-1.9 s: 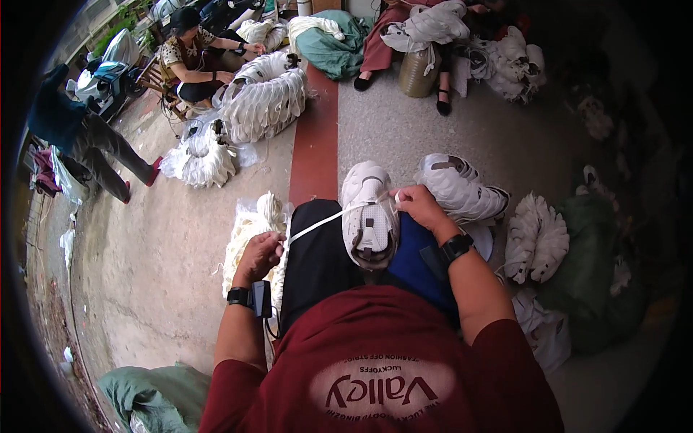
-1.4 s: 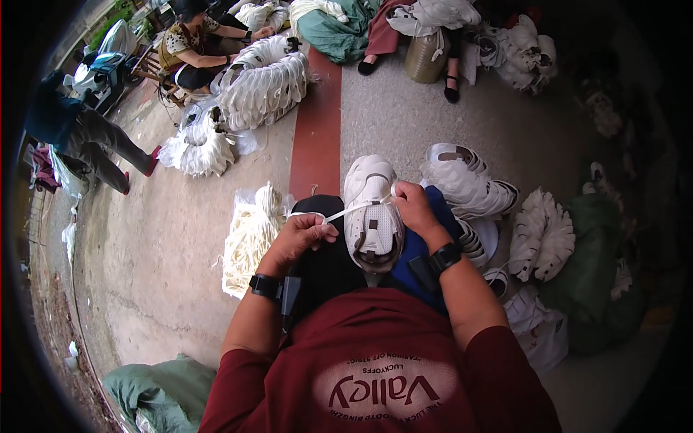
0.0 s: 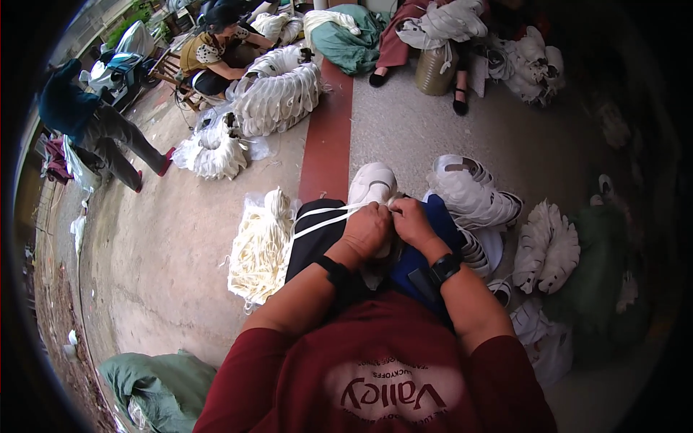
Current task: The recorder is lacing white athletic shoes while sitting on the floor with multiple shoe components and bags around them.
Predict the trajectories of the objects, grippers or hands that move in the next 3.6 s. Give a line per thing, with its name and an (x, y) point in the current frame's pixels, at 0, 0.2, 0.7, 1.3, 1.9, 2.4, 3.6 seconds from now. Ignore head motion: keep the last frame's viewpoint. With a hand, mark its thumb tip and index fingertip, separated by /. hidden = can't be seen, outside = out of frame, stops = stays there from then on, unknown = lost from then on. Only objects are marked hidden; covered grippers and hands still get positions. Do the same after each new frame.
white athletic shoe upper: (371, 204) (380, 209) (378, 219) stops
flat white shoelace: (351, 209) (353, 216) (355, 219) (365, 209) (372, 205) (377, 208) (370, 217)
left hand: (387, 222)/(383, 217) (393, 234)/(392, 232) (324, 223)/(329, 226) (366, 211)/(366, 209) (370, 204)/(365, 204) (375, 208)/(369, 206) (367, 221)/(366, 217)
right hand: (396, 213)/(394, 212) (402, 216)/(402, 216) (387, 223)/(388, 221) (381, 218)/(380, 204) (382, 221)/(381, 204) (387, 220)/(382, 208) (382, 219)/(383, 219)

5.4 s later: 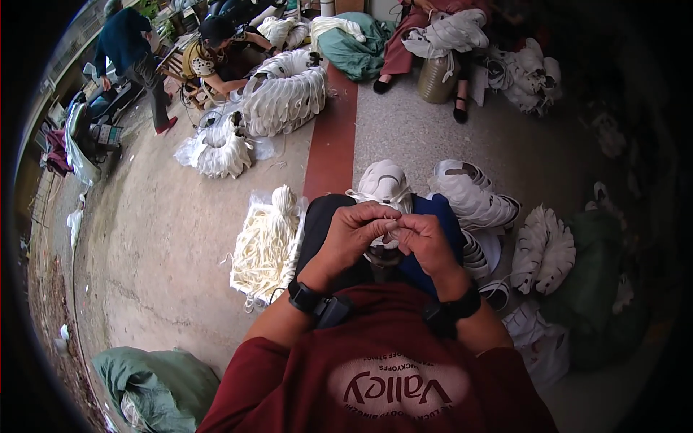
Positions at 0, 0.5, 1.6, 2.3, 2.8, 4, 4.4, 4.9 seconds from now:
white athletic shoe upper: (383, 201) (383, 201) (387, 211) (390, 208) (384, 212) (386, 218) (385, 206) (382, 208)
flat white shoelace: (386, 204) (386, 206) (451, 207) (420, 209) (443, 209) (395, 220) (392, 230) (388, 223)
left hand: (394, 225)/(398, 218) (391, 245)/(391, 240) (375, 206)/(369, 203) (377, 200)/(374, 193) (366, 186)/(369, 193) (390, 225)/(397, 207) (399, 253)/(389, 247) (400, 252)/(390, 245)
right hand: (392, 227)/(390, 240) (390, 243)/(391, 254) (620, 197)/(592, 203) (539, 185)/(519, 167) (516, 196)/(510, 181) (400, 272)/(389, 206) (408, 189)/(409, 185) (404, 198)/(404, 202)

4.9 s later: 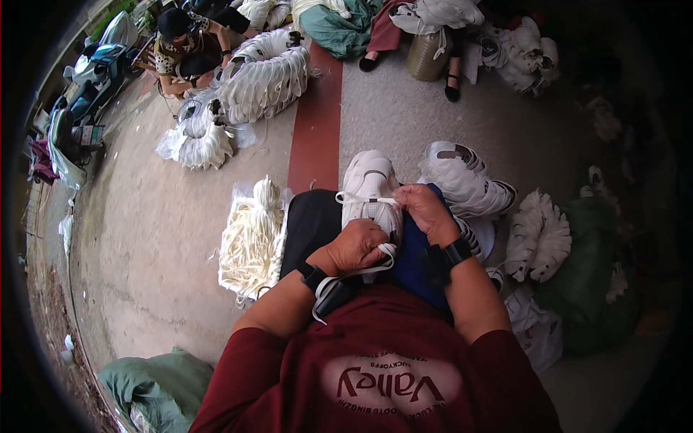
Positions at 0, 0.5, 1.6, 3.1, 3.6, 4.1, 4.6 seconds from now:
flat white shoelace: (377, 222) (377, 238) (382, 244) (374, 209) (380, 209) (375, 208) (372, 204)
left hand: (390, 255)/(379, 246) (393, 255)/(380, 251) (413, 321)/(401, 313) (260, 256)/(258, 268) (359, 224)/(351, 217) (364, 216)/(357, 207) (365, 196)/(361, 197)
right hand: (394, 193)/(394, 197) (369, 195)/(391, 200) (385, 213)/(384, 206) (476, 259)/(481, 259) (528, 373)/(547, 406) (399, 219)/(395, 206) (391, 210)/(389, 207)

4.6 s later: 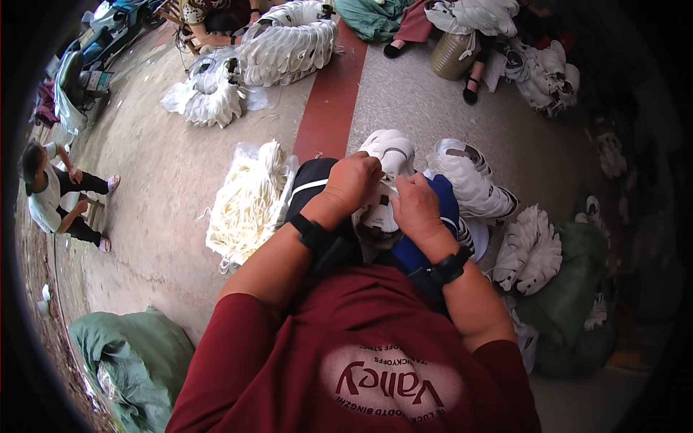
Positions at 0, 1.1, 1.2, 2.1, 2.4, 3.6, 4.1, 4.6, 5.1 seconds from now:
white athletic shoe upper: (383, 186) (385, 188) (384, 188) (380, 188) (380, 188) (380, 188) (376, 186) (374, 176) (377, 177)
left hand: (380, 173)/(375, 172) (378, 175)/(370, 172) (378, 168)/(370, 167) (281, 183)/(281, 183) (197, 222)/(196, 222) (365, 183)/(358, 190) (363, 181)/(357, 188) (392, 194)/(387, 192) (392, 187)/(387, 187)
right hand: (403, 191)/(402, 188) (405, 184)/(410, 193) (404, 186)/(410, 192) (473, 212)/(473, 210) (526, 258)/(525, 259) (408, 182)/(413, 189) (403, 180)/(407, 184) (396, 190)/(397, 185) (401, 185)/(399, 184)

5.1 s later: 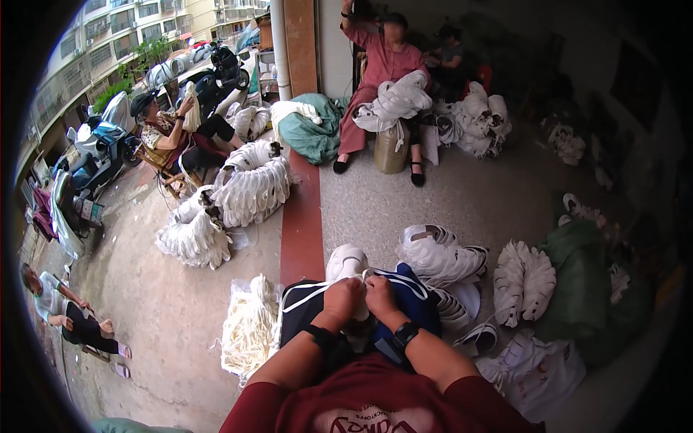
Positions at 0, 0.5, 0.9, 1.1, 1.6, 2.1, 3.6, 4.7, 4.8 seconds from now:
flat white shoelace: (360, 278) (357, 283) (339, 288) (339, 287) (345, 282) (347, 282) (367, 286) (353, 287) (352, 287)
left hand: (359, 289)/(356, 290) (353, 304)/(348, 304) (331, 291)/(330, 295) (332, 284)/(330, 285) (342, 286)/(337, 285) (348, 293)/(341, 292) (343, 295)/(338, 296) (338, 285)/(333, 285) (339, 281)/(340, 287)
right hand: (368, 284)/(366, 284) (369, 286)/(370, 287) (350, 294)/(350, 291) (350, 296)/(349, 291) (351, 292)/(348, 287) (350, 286)/(348, 286) (405, 286)/(408, 297) (368, 280)/(366, 280) (367, 281)/(366, 284)

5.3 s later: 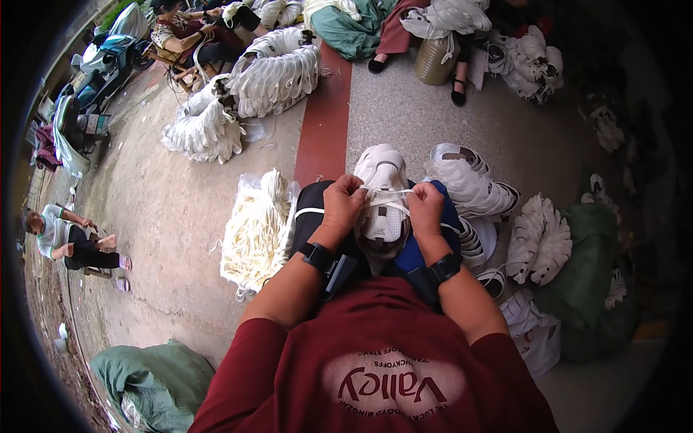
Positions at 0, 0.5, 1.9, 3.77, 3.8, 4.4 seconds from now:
left hand: (363, 188)/(360, 188) (369, 191)/(368, 198) (377, 208)/(360, 200) (355, 194)/(348, 194) (342, 191)/(336, 192) (368, 203)/(363, 194)
right hand: (408, 195)/(409, 197) (403, 197)/(401, 199) (400, 198)/(409, 214) (424, 201)/(425, 201) (437, 201)/(439, 200) (399, 211)/(403, 198)

